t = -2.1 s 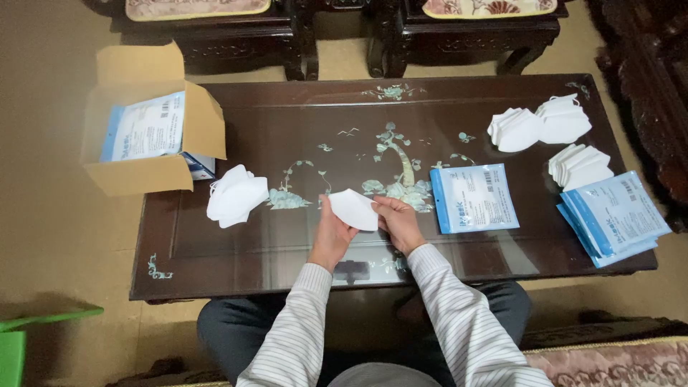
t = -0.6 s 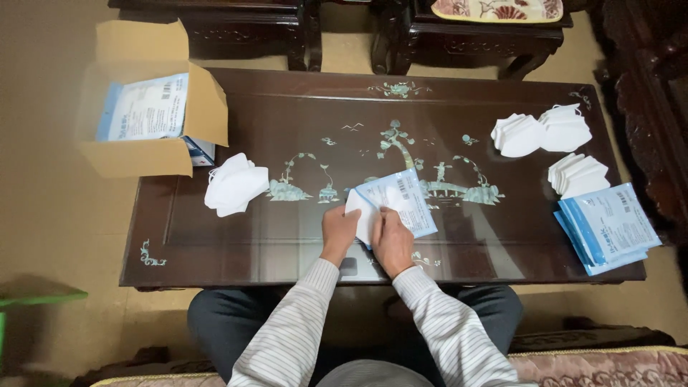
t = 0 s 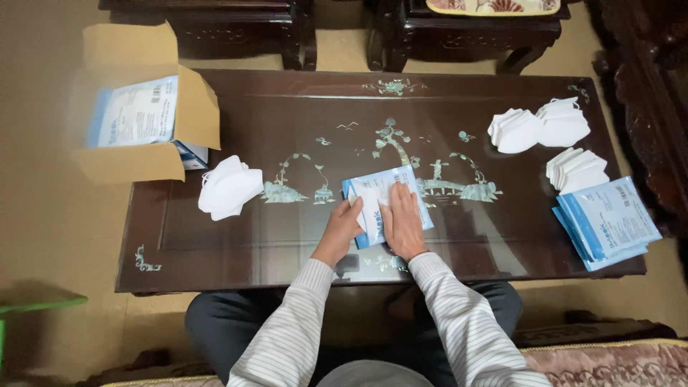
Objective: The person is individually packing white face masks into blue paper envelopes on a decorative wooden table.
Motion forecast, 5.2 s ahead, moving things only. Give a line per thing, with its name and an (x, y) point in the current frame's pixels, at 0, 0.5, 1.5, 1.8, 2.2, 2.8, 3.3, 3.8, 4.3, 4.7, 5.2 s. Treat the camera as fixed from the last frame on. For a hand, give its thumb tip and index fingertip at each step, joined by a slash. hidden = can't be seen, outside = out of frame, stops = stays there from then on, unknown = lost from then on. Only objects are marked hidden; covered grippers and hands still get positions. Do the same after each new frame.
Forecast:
blue and white mask pouch: (387, 204) (387, 203) (394, 206) (467, 201) (477, 201) stops
white folded face mask: (233, 189) (233, 189) (233, 189) (233, 189) (240, 183) (244, 196) (363, 197) (360, 191) (363, 214) (364, 223) (359, 209)
left hand: (369, 189)/(361, 196) (383, 205)/(372, 206) (331, 205)/(325, 200) (331, 208)/(328, 201) (239, 196)/(223, 179) (252, 203)/(248, 200) (362, 201)/(355, 204) (357, 206)/(355, 207) (355, 212)/(356, 209) (357, 215)/(358, 210) (358, 200)/(351, 200)
right hand: (383, 208)/(393, 185) (383, 210)/(391, 186) (381, 209)/(391, 187) (459, 205)/(463, 191) (469, 202)/(475, 188) (469, 202)/(492, 189) (368, 198)/(369, 201) (363, 203)/(363, 205) (380, 203)/(369, 203) (372, 212)/(368, 205) (417, 194)/(422, 188)

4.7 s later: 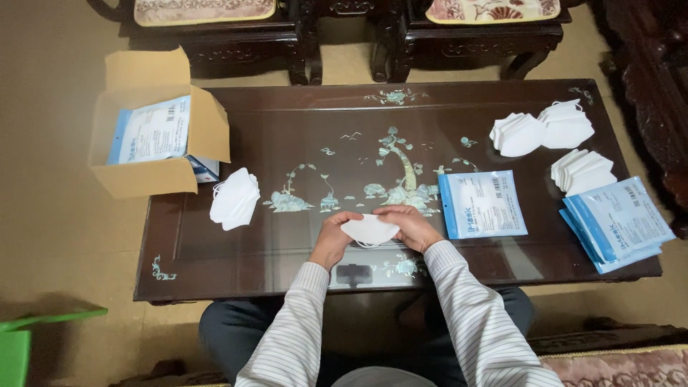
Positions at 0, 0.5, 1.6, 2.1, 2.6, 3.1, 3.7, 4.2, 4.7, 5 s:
blue and white mask pouch: (482, 204) (482, 204) (400, 211) (390, 215) (390, 213) (389, 215) (438, 210) (476, 208) stops
white folded face mask: (370, 229) (365, 215) (365, 219) hidden hidden hidden hidden hidden hidden hidden
left hand: (363, 220)/(364, 216) (363, 206)/(357, 207) (366, 217)/(363, 217) (383, 202)/(374, 204) (386, 210)/(379, 210) (382, 209)/(375, 209) (346, 217)/(340, 211) (252, 205)/(243, 195) (229, 212)/(210, 208) (231, 214)/(206, 203)
right hand: (377, 217)/(374, 211) (421, 199)/(427, 193) (379, 225)/(384, 222) (388, 215)/(399, 192) (386, 217)/(393, 194) (381, 220)/(386, 197) (424, 213)/(435, 193) (467, 209)/(477, 194) stops

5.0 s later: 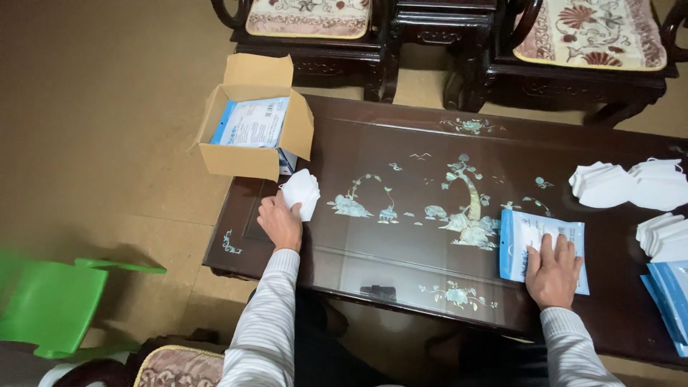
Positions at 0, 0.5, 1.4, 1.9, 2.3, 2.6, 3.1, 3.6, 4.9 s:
blue and white mask pouch: (543, 252) (543, 251) (545, 249) (545, 249) (545, 249) (545, 249) (545, 250) (477, 237) (450, 237)
white folded face mask: (300, 193) (301, 194) (422, 215) (423, 224) (418, 232) (418, 231) (421, 232) (436, 245) hidden
left hand: (298, 206)/(280, 192) (297, 205)/(294, 206) (419, 224)/(415, 225) (418, 231)/(418, 228) (407, 210)/(419, 217) (421, 223)/(415, 222) (422, 224)/(418, 222) (434, 243)/(428, 243) (441, 232)/(427, 229)
right hand: (533, 250)/(546, 236) (530, 251)/(547, 241) (432, 226)/(432, 229) (434, 232)/(434, 230) (431, 229)/(437, 226) (496, 228)/(501, 224) (513, 248)/(520, 248) (462, 245)/(464, 246) (442, 242)/(453, 219)

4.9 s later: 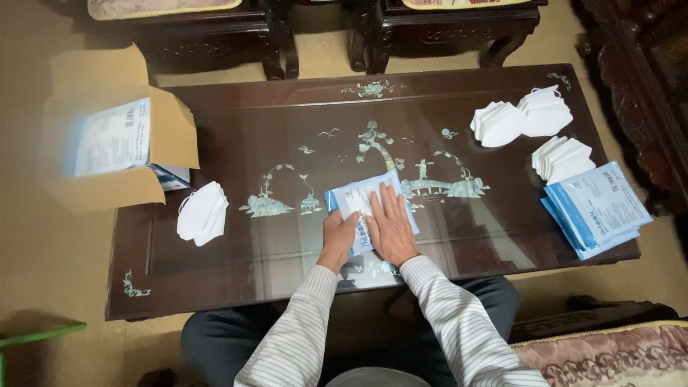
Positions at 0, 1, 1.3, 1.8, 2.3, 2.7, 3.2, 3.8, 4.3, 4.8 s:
blue and white mask pouch: (372, 212) (407, 202) (470, 198) stops
white folded face mask: (203, 213) (203, 213) (203, 213) (204, 211) (205, 209) (303, 202) (341, 197) (342, 198) (345, 221) (343, 210)
left hand: (362, 209)/(350, 208) (326, 214)/(320, 211) (326, 213)/(321, 209) (196, 222)/(173, 217) (193, 226)/(184, 220) (286, 210)/(285, 210) (338, 201)/(337, 202) (342, 210)/(342, 209) (333, 210)/(336, 204) (341, 204)/(335, 202)
right hand: (366, 218)/(372, 192) (393, 207)/(403, 185) (459, 199)/(469, 180) (462, 200)/(470, 183) (459, 201)/(470, 184) (406, 191)/(407, 182) (351, 206)/(351, 206) (350, 207)/(351, 210) (354, 214)/(354, 207) (416, 189)/(423, 179)

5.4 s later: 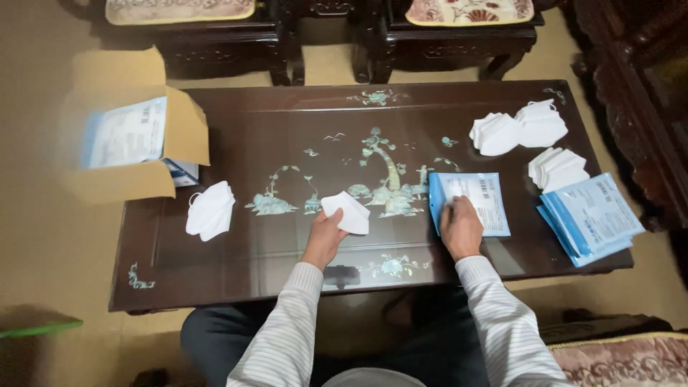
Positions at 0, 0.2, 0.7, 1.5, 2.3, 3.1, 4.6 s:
blue and white mask pouch: (469, 204) (439, 204) (375, 213) (374, 212) (374, 214) (476, 205) (473, 203)
white folded face mask: (211, 210) (211, 210) (211, 210) (211, 210) (211, 210) (211, 210) (248, 197)
left hand: (343, 207)/(339, 204) (353, 212)/(349, 210) (344, 213)/(341, 212) (371, 208)/(363, 211) (348, 211)/(337, 212) (310, 211)/(308, 205) (239, 212)/(235, 211)
right hand: (444, 205)/(449, 204) (427, 209)/(431, 206) (349, 228)/(357, 219) (370, 217)/(377, 192) (365, 218)/(373, 194) (471, 207)/(479, 189) (458, 205)/(474, 189)

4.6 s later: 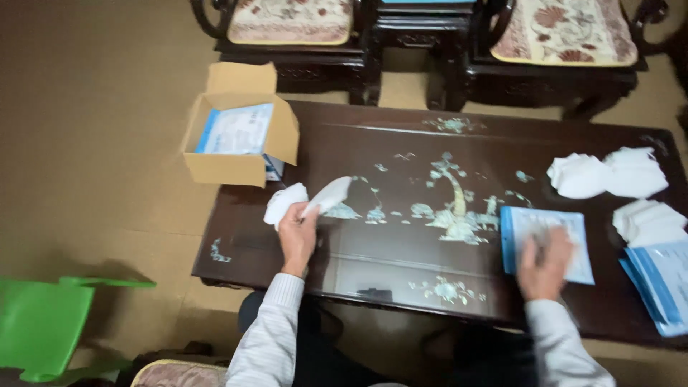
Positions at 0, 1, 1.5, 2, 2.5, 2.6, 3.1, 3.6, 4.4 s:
blue and white mask pouch: (546, 244) (546, 244) (546, 244) (546, 244) (548, 243) (544, 244) (453, 229) (432, 231) (435, 230)
white folded face mask: (327, 197) (417, 215) (417, 240) (409, 233) (410, 236) (411, 236) (416, 240) hidden hidden
left hand: (317, 209)/(313, 208) (415, 227)/(411, 230) (409, 233)/(412, 232) (413, 223)/(403, 224) (413, 225)/(407, 224) (413, 225)/(408, 225) (413, 234)/(410, 234) (425, 211)/(424, 218) (431, 224)/(418, 221)
right hand: (530, 242)/(551, 228) (420, 228)/(419, 234) (433, 231)/(426, 226) (467, 224)/(472, 222) (518, 246)/(524, 243) (521, 245)/(525, 243) (437, 239)/(440, 238) (434, 235)/(449, 212) (429, 238)/(437, 215)

